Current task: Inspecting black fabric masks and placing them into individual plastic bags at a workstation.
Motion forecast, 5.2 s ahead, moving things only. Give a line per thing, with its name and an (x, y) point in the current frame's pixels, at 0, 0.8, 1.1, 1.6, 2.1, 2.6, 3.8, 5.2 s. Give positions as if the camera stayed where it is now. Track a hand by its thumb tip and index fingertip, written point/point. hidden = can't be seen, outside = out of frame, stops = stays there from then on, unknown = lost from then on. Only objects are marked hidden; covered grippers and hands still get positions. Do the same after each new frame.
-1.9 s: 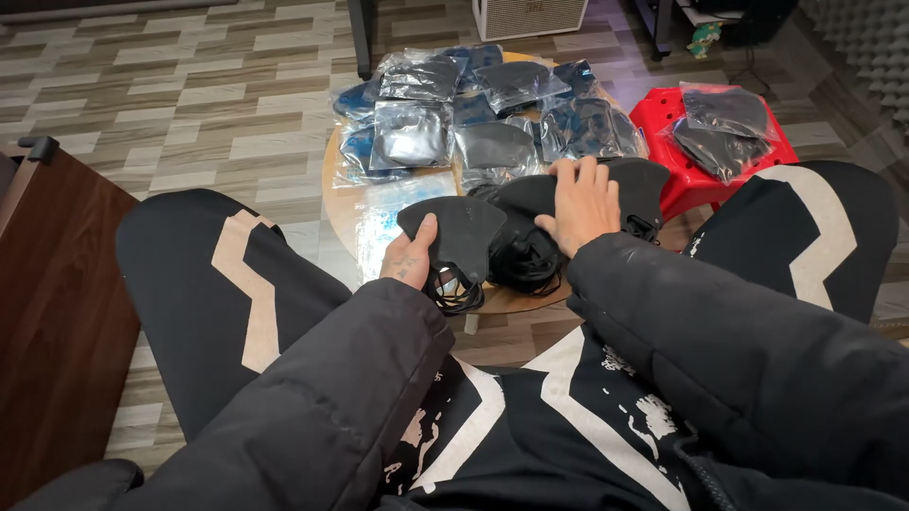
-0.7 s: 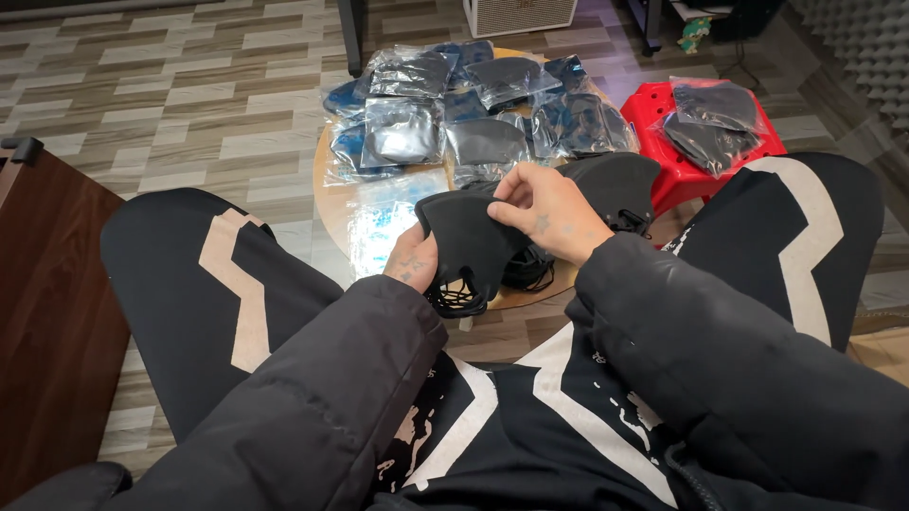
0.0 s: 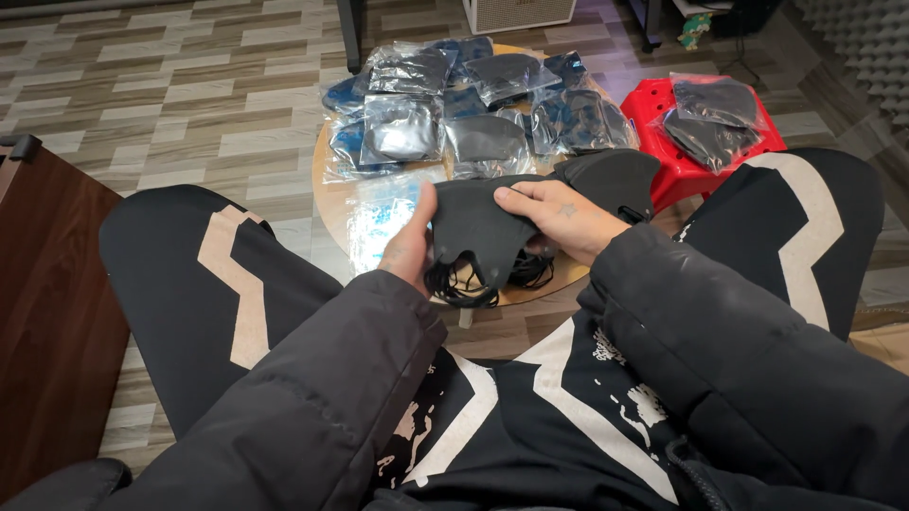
stack of black fabric masks: (476, 231) (466, 232) (437, 228) (439, 231) (440, 226) (453, 241) (472, 227) (447, 228)
black fabric mask: hidden hidden (505, 206) (515, 206) (544, 183) (467, 226) hidden hidden
left hand: (432, 184)/(453, 190) (448, 203)/(438, 216) (416, 204)/(402, 218) (407, 217)/(393, 226) (422, 203)/(405, 212) (448, 203)/(435, 202) (412, 180)/(443, 176) (428, 208)/(413, 214)
right hand: (495, 194)/(493, 214) (502, 179)/(505, 201) (516, 221)/(520, 216) (545, 197)/(542, 173) (571, 147)/(563, 142) (482, 202)/(488, 192) (490, 185)/(482, 206) (546, 193)/(559, 176)

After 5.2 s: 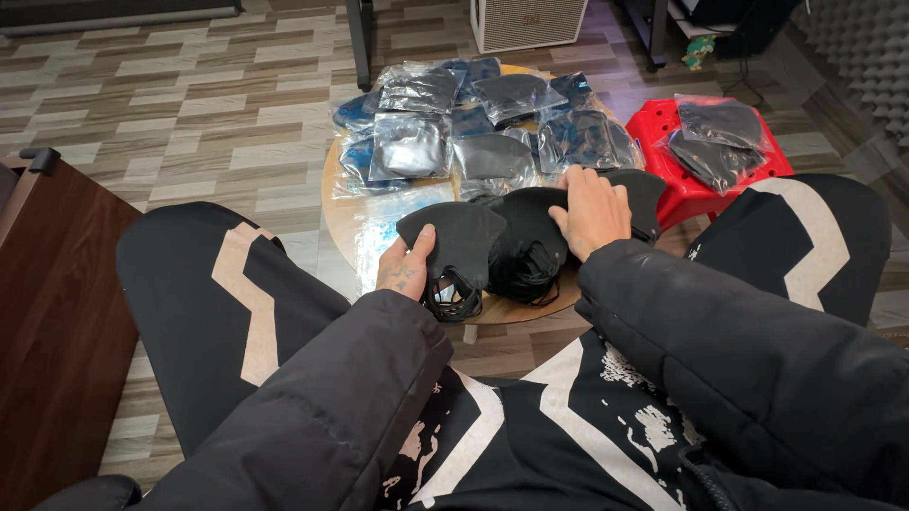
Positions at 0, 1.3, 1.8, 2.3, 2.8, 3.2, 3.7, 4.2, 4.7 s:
stack of black fabric masks: (454, 244) (474, 250) (484, 242) (481, 244) (458, 242) (459, 240) (454, 237) (462, 253) (483, 246)
black fabric mask: (530, 216) (485, 240) hidden hidden hidden hidden hidden hidden hidden
black fabric mask: hidden hidden hidden hidden (528, 220) (531, 215) (559, 201) (477, 241) hidden
left hand: (436, 225)/(421, 229) (435, 196)/(444, 227) (427, 198)/(449, 188) (472, 212)/(471, 220) (444, 225)/(429, 229) (444, 225)/(426, 228) (443, 220)/(427, 224) (471, 219)/(449, 218) (474, 207)/(464, 215)
right hand: (553, 210)/(566, 194) (503, 219)/(512, 212) (503, 206)/(495, 228) (491, 200)/(493, 223) (545, 233)/(557, 195) (553, 206)/(564, 194) (590, 170)/(583, 163) (500, 222)/(507, 211) (499, 210)/(503, 227)

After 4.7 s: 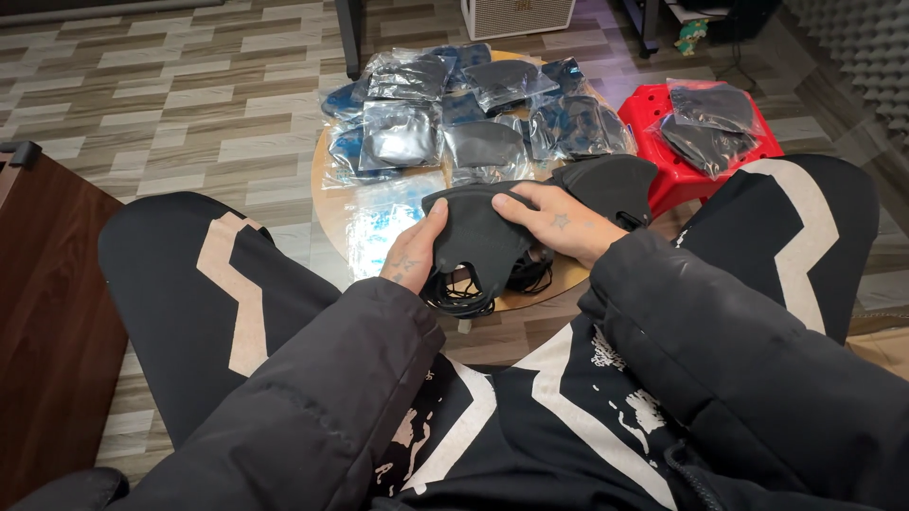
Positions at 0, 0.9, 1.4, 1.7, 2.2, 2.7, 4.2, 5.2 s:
stack of black fabric masks: (474, 234) (501, 228) (547, 199) (544, 201) (546, 200) (547, 198) (550, 197) (509, 86)
clear plastic bag: (388, 217) (388, 217) (388, 217) (388, 217) (388, 217) (423, 227) (417, 224) (416, 152)
left hand: (464, 194)/(455, 204) (461, 212)/(456, 204) (396, 220)/(375, 216) (419, 242)/(392, 235) (384, 235)/(364, 228) (385, 246)/(361, 238) (374, 200)/(378, 198) (441, 145)/(432, 127)
right hand: (491, 197)/(496, 215) (498, 171)/(503, 197) (551, 179)/(555, 180) (549, 183)/(556, 185) (550, 182)/(557, 186) (552, 181)/(560, 185) (557, 180)/(565, 185) (508, 70)/(492, 57)

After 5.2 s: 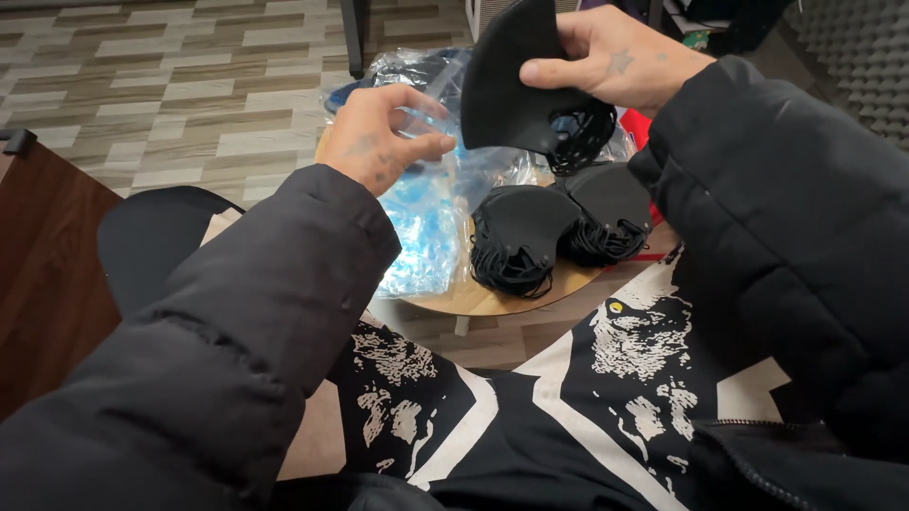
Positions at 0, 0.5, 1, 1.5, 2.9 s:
stack of black fabric masks: (521, 88) (535, 127) (516, 176) (520, 179) (465, 151)
clear plastic bag: (447, 149) (482, 172) (502, 175) (515, 176) (470, 142)
left hand: (453, 144)/(443, 127) (485, 153)/(473, 130) (494, 167)/(494, 156) (444, 141)/(426, 121) (439, 131)/(442, 134)
right hand: (522, 72)/(505, 59) (527, 119)/(510, 107) (525, 178)/(541, 181) (542, 178)/(567, 196) (607, 106)/(570, 136)

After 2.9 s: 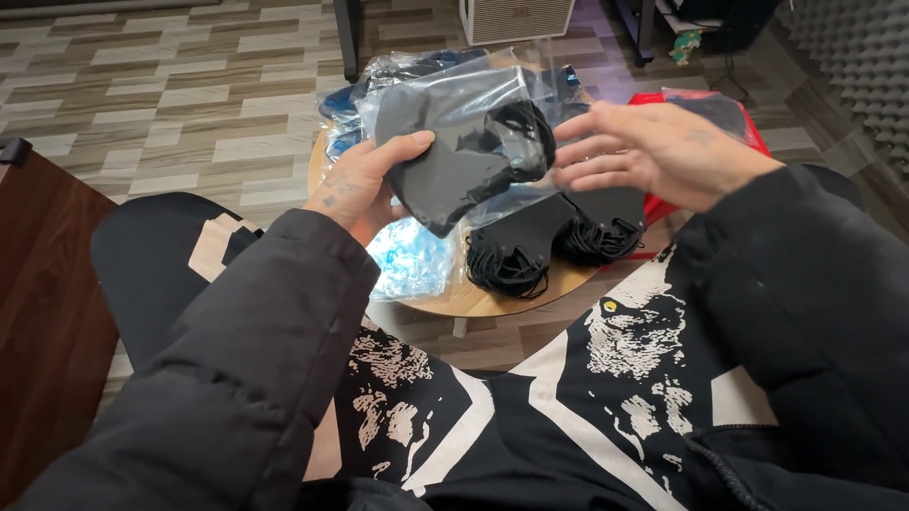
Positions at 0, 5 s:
left hand: (430, 134)/(434, 136) (461, 230)/(452, 230)

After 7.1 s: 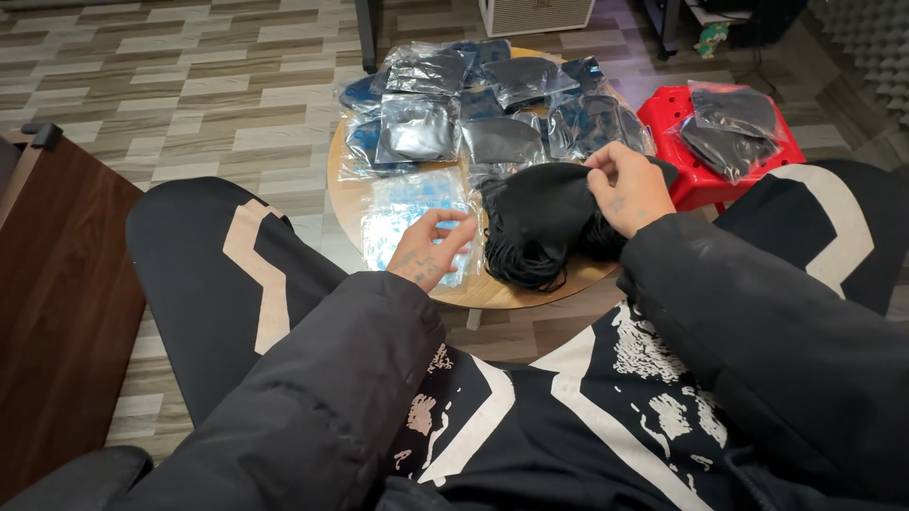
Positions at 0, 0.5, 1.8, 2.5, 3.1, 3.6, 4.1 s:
small stack of black fabric masks: (550, 200) (475, 235) (457, 234) (484, 245) (495, 248) (493, 238) (462, 241)
black fabric mask: hidden (516, 203) (562, 201) (491, 237) hidden hidden hidden
left hand: (480, 223)/(465, 221) (479, 216)/(467, 230) (440, 216)/(433, 223) (461, 189)/(465, 219) (446, 192)/(464, 192) (461, 186)/(478, 197) (439, 221)/(433, 230)
right hand: (593, 176)/(591, 171) (534, 207)/(528, 199) (591, 179)/(586, 172) (518, 223)/(523, 216) (517, 218)/(504, 235) (516, 206)/(506, 218) (547, 229)/(557, 194)

